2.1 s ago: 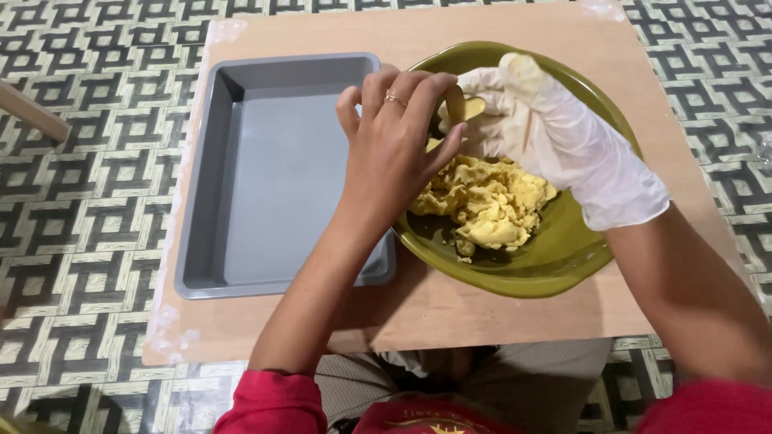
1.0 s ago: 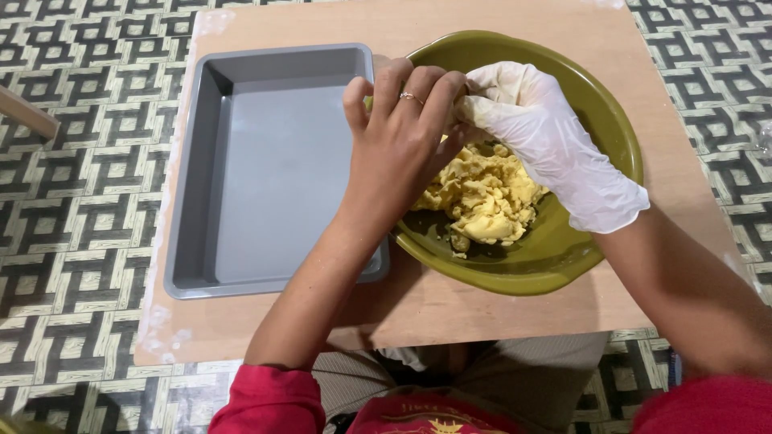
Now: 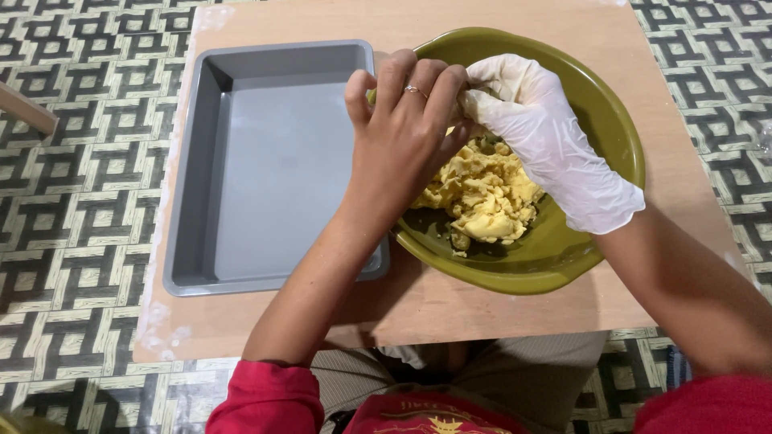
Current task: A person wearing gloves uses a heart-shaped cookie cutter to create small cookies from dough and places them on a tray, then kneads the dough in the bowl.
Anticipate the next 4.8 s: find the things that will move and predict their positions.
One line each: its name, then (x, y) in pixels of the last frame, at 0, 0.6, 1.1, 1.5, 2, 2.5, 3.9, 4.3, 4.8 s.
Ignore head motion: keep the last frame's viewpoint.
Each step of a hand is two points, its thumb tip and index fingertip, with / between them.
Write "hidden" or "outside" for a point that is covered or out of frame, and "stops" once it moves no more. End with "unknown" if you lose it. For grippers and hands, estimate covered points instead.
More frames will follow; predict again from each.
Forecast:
metal heart-shaped cookie cutter: (462, 94) (460, 99) (415, 76) (358, 94) (314, 180) (337, 231) stops
heart-shaped dough cookie: hidden (462, 98) (460, 96) (463, 91) (459, 89) (459, 91) (470, 80) (468, 77) (486, 69)
left hand: (452, 103)/(450, 83) (456, 111)/(445, 79) (426, 98)/(396, 57) (370, 115)/(341, 85) (321, 195)/(301, 171) (346, 237)/(330, 214) (320, 163)/(315, 139) stops
right hand: (460, 92)/(458, 78) (461, 82)/(461, 93) (469, 95)/(447, 76) (469, 89)/(454, 71) (469, 86)/(450, 68) (473, 89)/(449, 67) (484, 70)/(469, 58) (485, 67)/(466, 47) (466, 91)/(473, 51)

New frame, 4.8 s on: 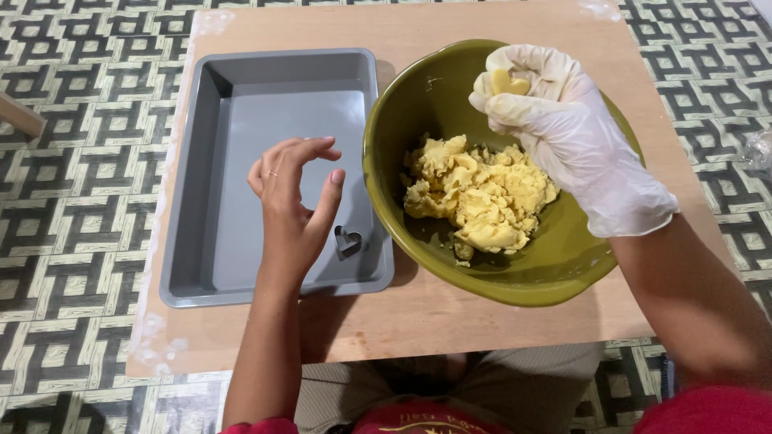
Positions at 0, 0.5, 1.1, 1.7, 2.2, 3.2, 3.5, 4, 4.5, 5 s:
heart-shaped dough cookie: (507, 84) (500, 87) (498, 92) (485, 102) (486, 108) (477, 106) (481, 110) (490, 108) (481, 103) (480, 98)
right hand: (487, 106)/(494, 66) (545, 51)/(498, 57) (507, 79)/(484, 55) (496, 103)/(479, 81) (485, 119)/(480, 97) (493, 113)/(476, 85) (491, 109)/(475, 85) (486, 101)/(468, 87) (491, 104)/(473, 82) (491, 111)/(473, 72)

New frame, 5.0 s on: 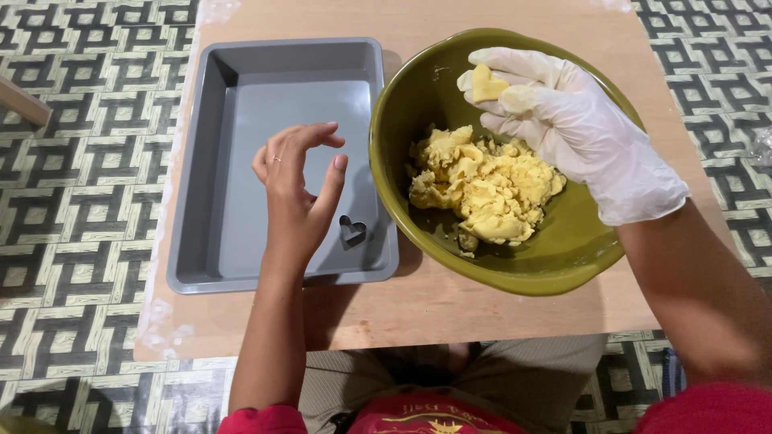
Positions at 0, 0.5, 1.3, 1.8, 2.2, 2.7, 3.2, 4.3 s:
heart-shaped dough cookie: (486, 84) (488, 77) (486, 89) (493, 97) (482, 93) (312, 69) (191, 53) (212, 87)
left hand: (339, 158)/(338, 135) (340, 158)/(339, 134) (339, 158)/(338, 134) (338, 159)/(337, 135) (321, 154)/(318, 129) (156, 215)/(136, 190) (109, 242)/(93, 224) (118, 244)/(97, 227)
right hand: (497, 98)/(480, 58) (499, 90)/(480, 48) (498, 99)/(486, 75) (487, 113)/(489, 91) (479, 108)/(482, 90) (270, 39)/(266, 23) (194, 65)/(190, 64) (230, 79)/(204, 84)

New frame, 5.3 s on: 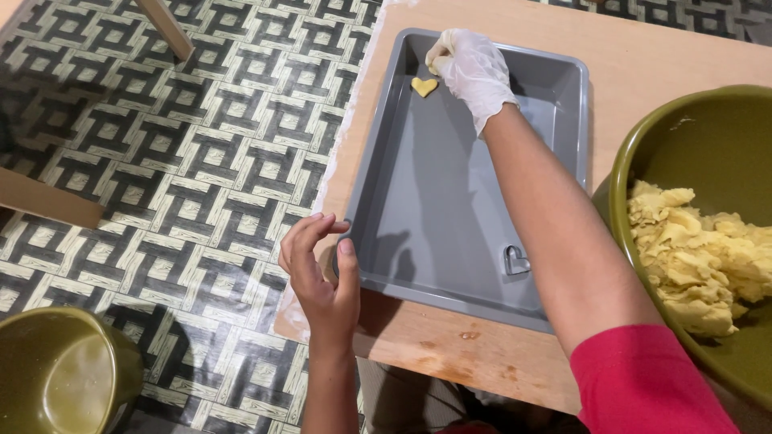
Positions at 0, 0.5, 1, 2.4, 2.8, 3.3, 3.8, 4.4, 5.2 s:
mass of crumbly yellow dough: (700, 256) (700, 256) (700, 256) (681, 273) (679, 270) (657, 262) (684, 276) (681, 272) (693, 272)
left hand: (341, 242)/(333, 220) (340, 252)/(326, 231) (400, 277)/(389, 259) (410, 286)/(404, 268) (409, 287)/(401, 268) (407, 287)/(399, 267) (411, 288)/(402, 271) (405, 285)/(390, 265) (406, 281)/(400, 265)

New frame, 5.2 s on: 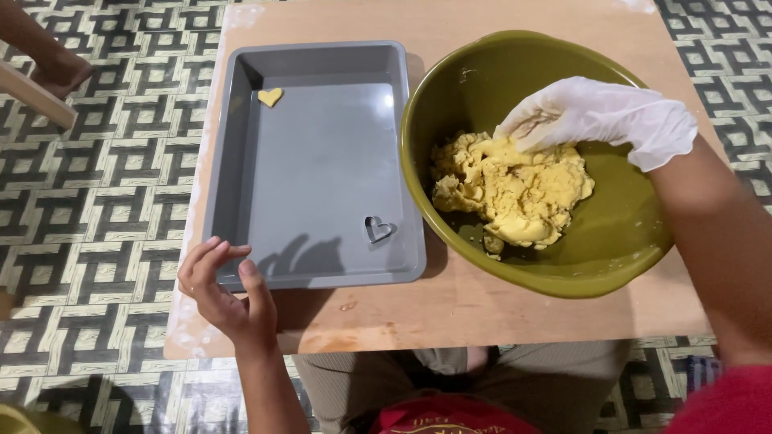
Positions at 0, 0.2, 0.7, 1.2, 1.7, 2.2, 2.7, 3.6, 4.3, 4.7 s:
right hand: (521, 149)/(503, 140) (503, 177)/(499, 158) (492, 163)/(495, 136) (494, 157)/(484, 146) (486, 184)/(464, 139) (491, 167)/(474, 145) (500, 151)/(485, 142) (490, 162)/(489, 158) (483, 213)/(450, 135) (478, 193)/(455, 146)

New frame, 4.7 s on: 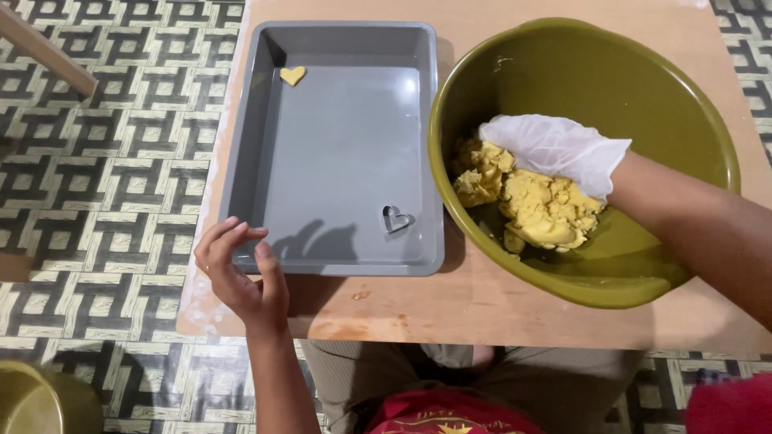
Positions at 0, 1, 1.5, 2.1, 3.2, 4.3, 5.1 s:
mass of crumbly yellow dough: (528, 193) (557, 190) (535, 191) (533, 191) (546, 190) (540, 190) (528, 197)
left hand: (259, 244)/(245, 228) (520, 293)/(551, 267) (513, 286)/(544, 265) (391, 277)/(388, 243) (398, 228)/(397, 215) (510, 337)/(495, 297) (520, 312)/(520, 300)
right hand: (501, 186)/(480, 134) (540, 174)/(512, 154) (593, 204)/(513, 198) (486, 121)/(498, 122) (487, 146)/(475, 123) (488, 121)/(489, 130) (490, 157)/(490, 144)

